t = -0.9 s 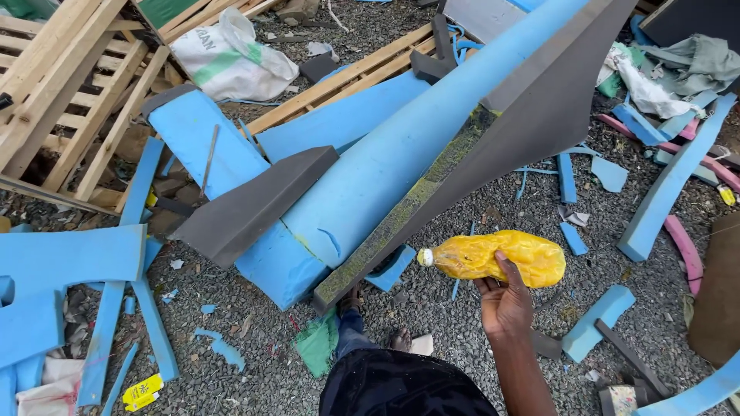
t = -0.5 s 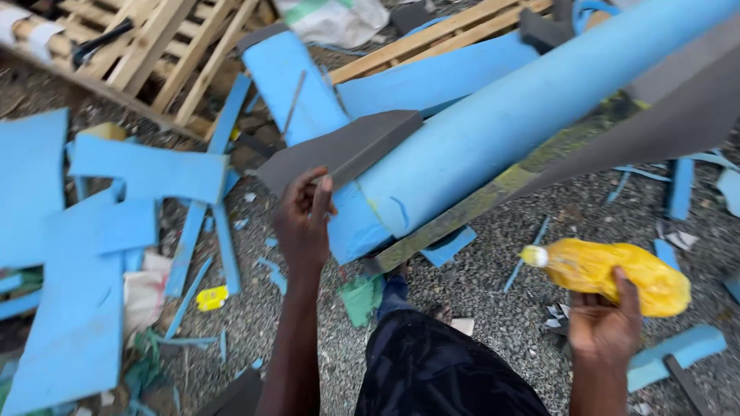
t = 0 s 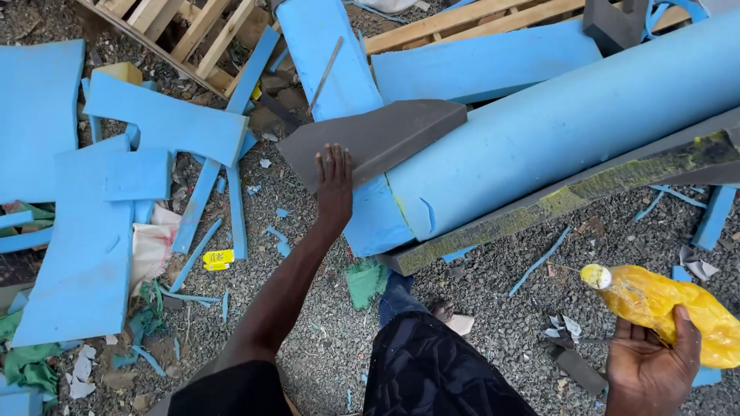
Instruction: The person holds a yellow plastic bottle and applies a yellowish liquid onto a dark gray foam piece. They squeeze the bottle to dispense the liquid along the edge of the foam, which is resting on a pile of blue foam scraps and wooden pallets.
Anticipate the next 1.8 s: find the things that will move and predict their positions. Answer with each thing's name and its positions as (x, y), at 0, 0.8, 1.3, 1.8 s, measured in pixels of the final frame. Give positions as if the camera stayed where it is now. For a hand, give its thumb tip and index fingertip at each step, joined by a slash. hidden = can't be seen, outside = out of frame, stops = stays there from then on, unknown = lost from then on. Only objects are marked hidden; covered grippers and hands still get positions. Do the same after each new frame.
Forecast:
yellow plastic bottle: (668, 310) outside (729, 309) (739, 368)
dark gray foam piece with curved edge: (370, 139) (306, 159) (326, 298) (344, 224)
left hand: (339, 179)/(345, 151) (290, 248)/(256, 241) (266, 405)/(274, 362) (288, 328)/(309, 293)
right hand: (679, 311)/(685, 299) outside outside outside

